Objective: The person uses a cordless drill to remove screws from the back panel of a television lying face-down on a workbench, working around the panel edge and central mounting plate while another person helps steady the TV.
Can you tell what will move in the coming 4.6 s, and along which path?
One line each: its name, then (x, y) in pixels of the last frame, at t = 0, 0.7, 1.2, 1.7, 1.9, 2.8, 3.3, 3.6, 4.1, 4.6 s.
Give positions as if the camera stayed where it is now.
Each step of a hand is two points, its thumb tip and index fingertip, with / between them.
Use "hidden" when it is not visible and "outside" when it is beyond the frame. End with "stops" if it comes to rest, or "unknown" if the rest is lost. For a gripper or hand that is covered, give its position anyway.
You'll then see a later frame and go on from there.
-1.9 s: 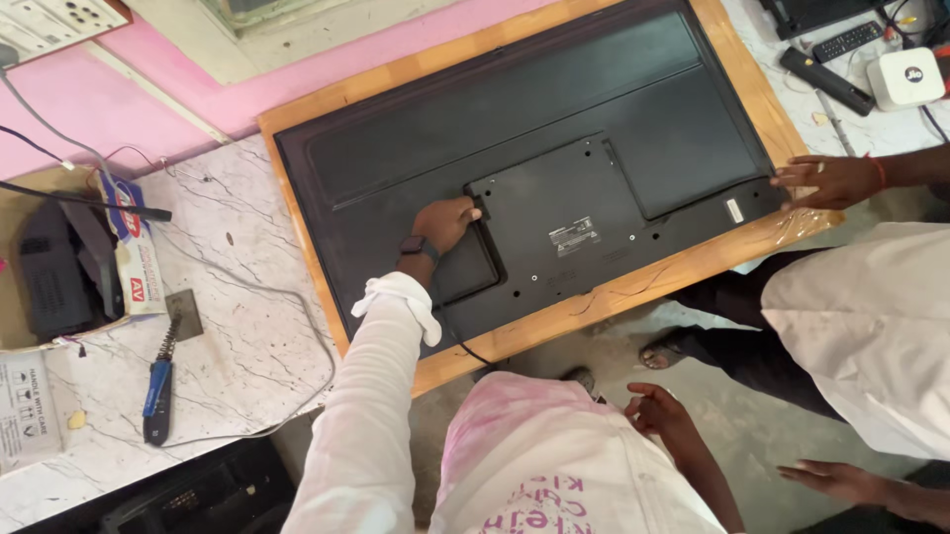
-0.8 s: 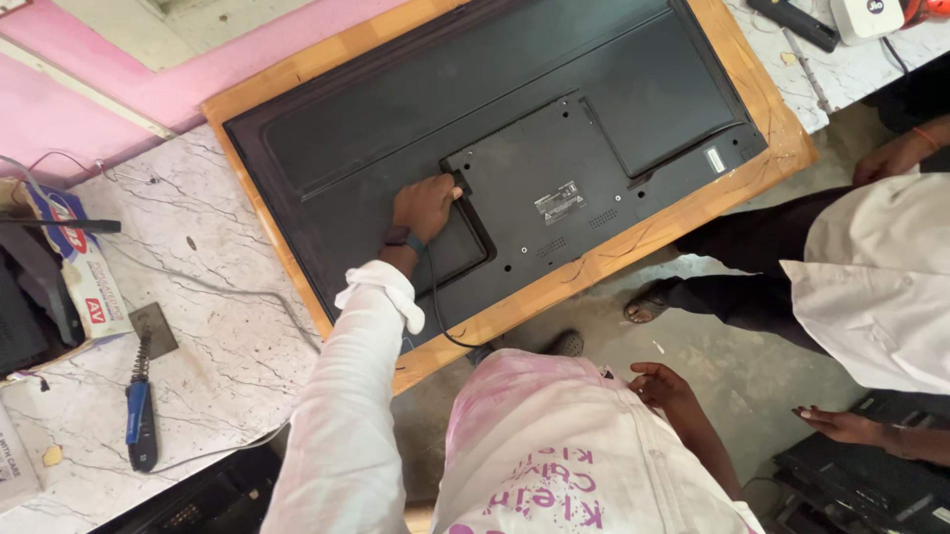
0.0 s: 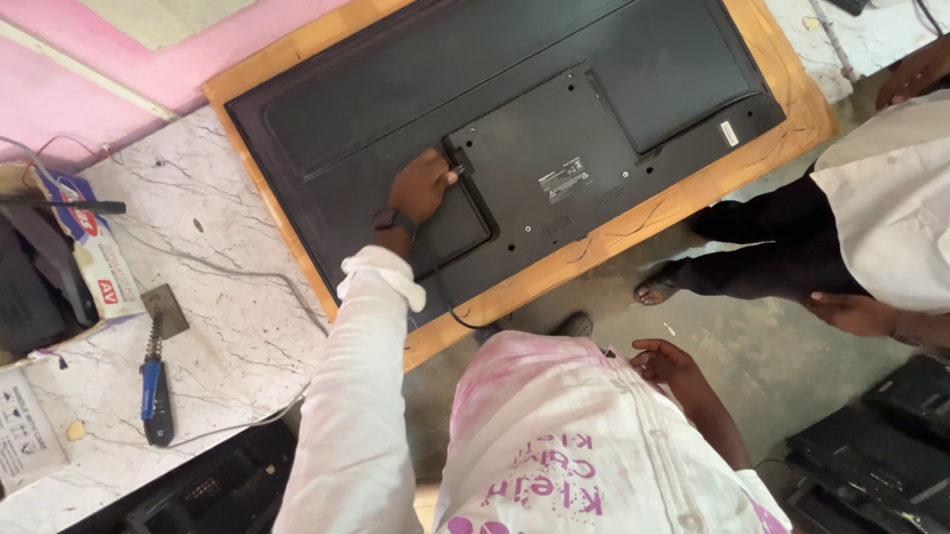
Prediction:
black power cord: (453, 314) (402, 420) (585, 510) (417, 500) (96, 443) (246, 222) stops
orange and black cordless drill: outside outside outside outside outside outside (725, 14) (705, 27) (814, 223) (706, 276)
left hand: (463, 168)/(452, 169) (314, 404)/(308, 382) outside (422, 532)/(432, 511) outside (204, 256)/(120, 330) (325, 363)/(291, 378) (384, 304)/(359, 300) (491, 201)/(515, 195) (532, 269)/(549, 274)
right hand: (643, 360)/(631, 343) (515, 362)/(514, 353) (537, 441)/(542, 428) outside (152, 309)/(69, 192) (665, 193)/(668, 166) (711, 77)/(680, 35) (703, 72)/(684, 40) (809, 301)/(764, 256) (734, 319)/(720, 297)

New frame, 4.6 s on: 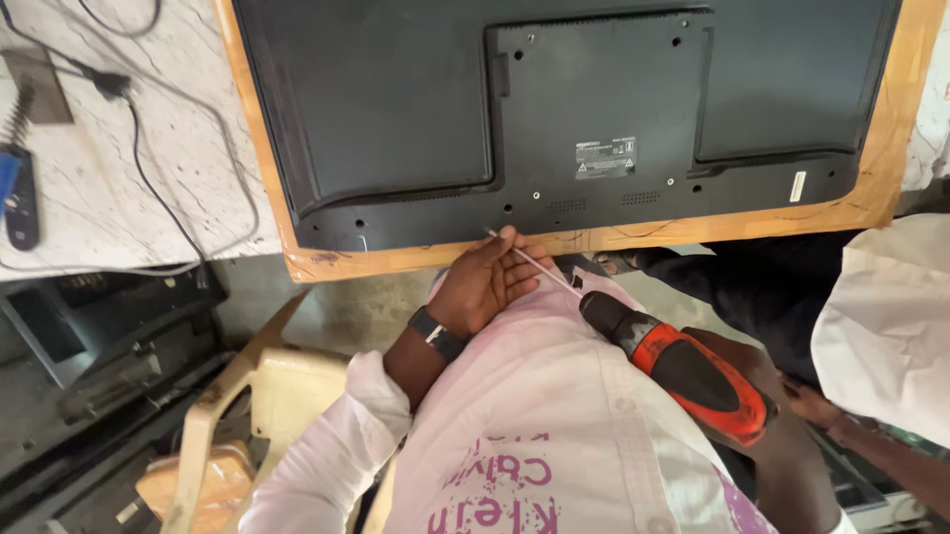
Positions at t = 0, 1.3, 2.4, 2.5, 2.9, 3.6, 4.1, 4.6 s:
orange and black cordless drill: (686, 374) (549, 293) (598, 282) (593, 282) (569, 287) (568, 278) (585, 268) (698, 303)
left hand: (504, 232)/(519, 246) (407, 209)/(423, 218) (417, 199)/(435, 209) stops
right hand: (674, 383)/(674, 358) (571, 314)/(603, 290) (596, 316)/(622, 271) (595, 314)/(605, 244) (586, 322)/(580, 219) (581, 310)/(574, 222) (585, 306)/(595, 226) (682, 350)/(685, 299)

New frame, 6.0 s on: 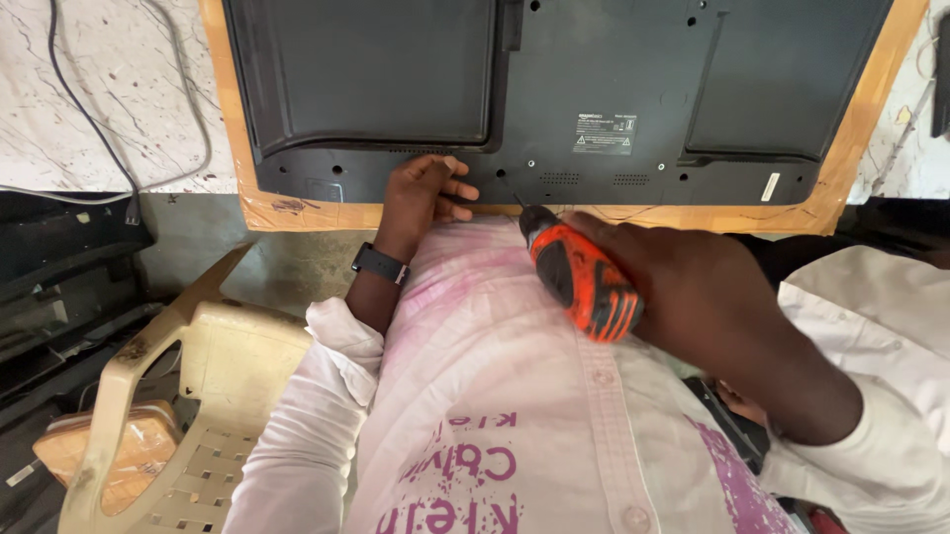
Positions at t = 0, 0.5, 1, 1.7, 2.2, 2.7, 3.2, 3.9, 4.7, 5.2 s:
orange and black cordless drill: (579, 277) (599, 256) (618, 250) (601, 248) (611, 239) (683, 271) (617, 263) (590, 263) (587, 271) (576, 267)
right hand: (594, 296)/(575, 210) (589, 273)/(589, 200) (597, 284)/(618, 200) (584, 275)/(597, 205) (591, 274)/(608, 195) (652, 310)/(667, 248) (605, 295)/(620, 212) (572, 294)/(592, 216) (581, 292)/(591, 214) (568, 285)/(585, 211)

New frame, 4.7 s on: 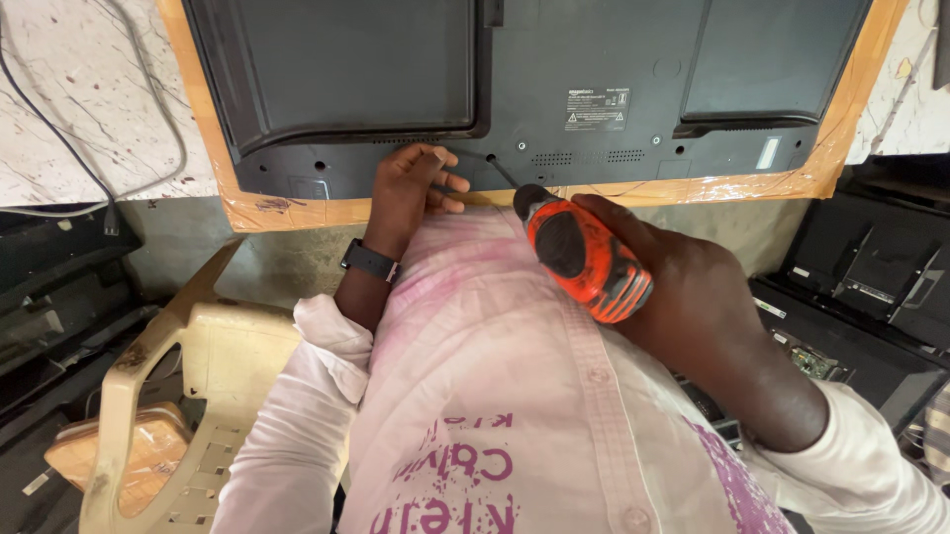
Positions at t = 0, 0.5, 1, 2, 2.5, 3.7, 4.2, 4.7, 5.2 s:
orange and black cordless drill: (582, 257) (571, 254) (680, 285) (753, 261) (780, 80) outside outside outside (876, 141)
left hand: (433, 153)/(450, 161) (432, 150)/(448, 161) (432, 148)/(447, 157) (427, 149)/(443, 157) (432, 144)/(445, 163) (436, 145)/(451, 167) (436, 141)/(452, 162) (528, 41)/(574, 57) (446, 18)/(469, 23)
right hand: (577, 278)/(584, 197) (563, 273)/(578, 195) (649, 330)/(669, 266) (719, 302)/(735, 241) (719, 137)/(741, 67) (690, 12)/outside outside (932, 188)/(895, 150) (815, 177)/(804, 144)

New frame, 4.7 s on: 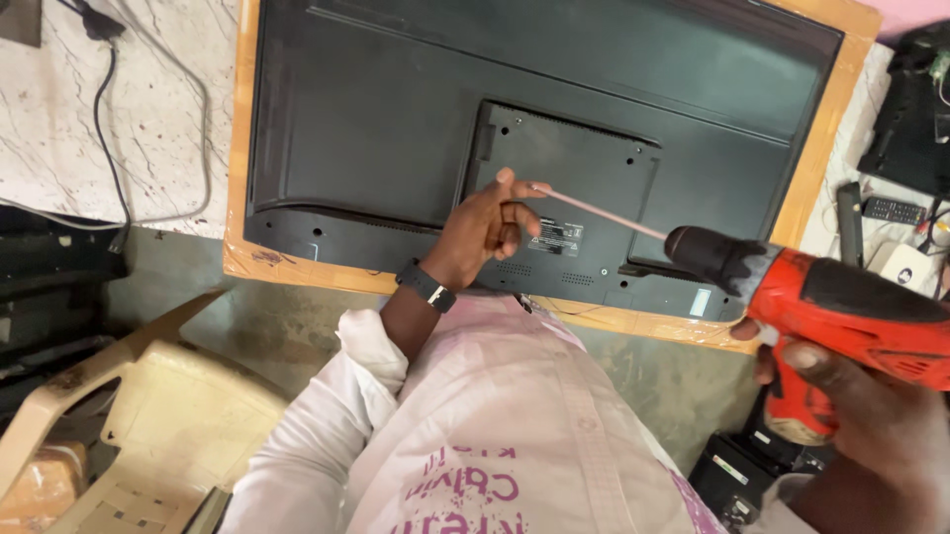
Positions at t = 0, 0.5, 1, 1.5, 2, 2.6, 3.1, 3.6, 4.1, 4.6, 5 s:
orange and black cordless drill: (839, 309) (749, 301) (681, 205) (657, 171) (628, 165) (621, 134) (677, 127) (803, 278) (810, 306) (813, 241) (782, 191)
left hand: (502, 179)/(538, 197) (449, 151)/(467, 158) (436, 138)/(441, 151) (439, 141)/(443, 155) (440, 141)/(444, 154) (439, 141)/(443, 153) (440, 140)/(444, 152) (506, 166)/(522, 186) (510, 185)/(520, 207) stops
right hand: (792, 347)/(771, 314) (705, 321)/(700, 295) (635, 242)/(646, 223) (620, 215)/(635, 167) (630, 172)/(602, 114) (606, 179)/(618, 118) (641, 180)/(647, 134) (743, 305)/(732, 285) (767, 322)/(771, 301) (778, 271)/(786, 234) (774, 221)/(771, 165)

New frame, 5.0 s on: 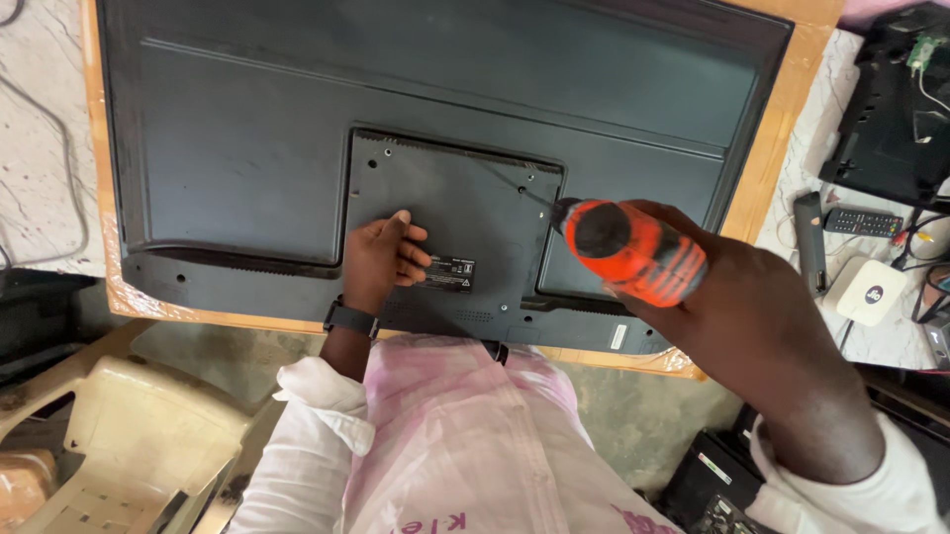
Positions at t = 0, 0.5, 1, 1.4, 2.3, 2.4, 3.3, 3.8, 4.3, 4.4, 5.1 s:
orange and black cordless drill: (631, 249) (626, 237) (843, 354) (763, 340) (636, 256) (628, 276) (638, 253) (719, 280) (721, 354) (684, 353) (719, 462)
left hand: (401, 212)/(418, 236) (402, 213)/(420, 237) (445, 230)/(466, 235) (489, 232)/(475, 257) (487, 231)/(472, 256) (487, 233)/(471, 258) (488, 232)/(471, 258) (488, 232)/(475, 258) (471, 217)/(489, 254) (470, 223)/(482, 251) (463, 214)/(479, 221)
right hand: (617, 286)/(624, 217) (615, 282)/(627, 200) (757, 391)/(761, 352) (713, 370)/(716, 343) (626, 295)/(646, 234) (621, 299)/(640, 232) (618, 291)/(635, 219) (685, 329)/(697, 272) (678, 394)/(676, 355) (651, 387)/(648, 353) (662, 482)/(662, 419)

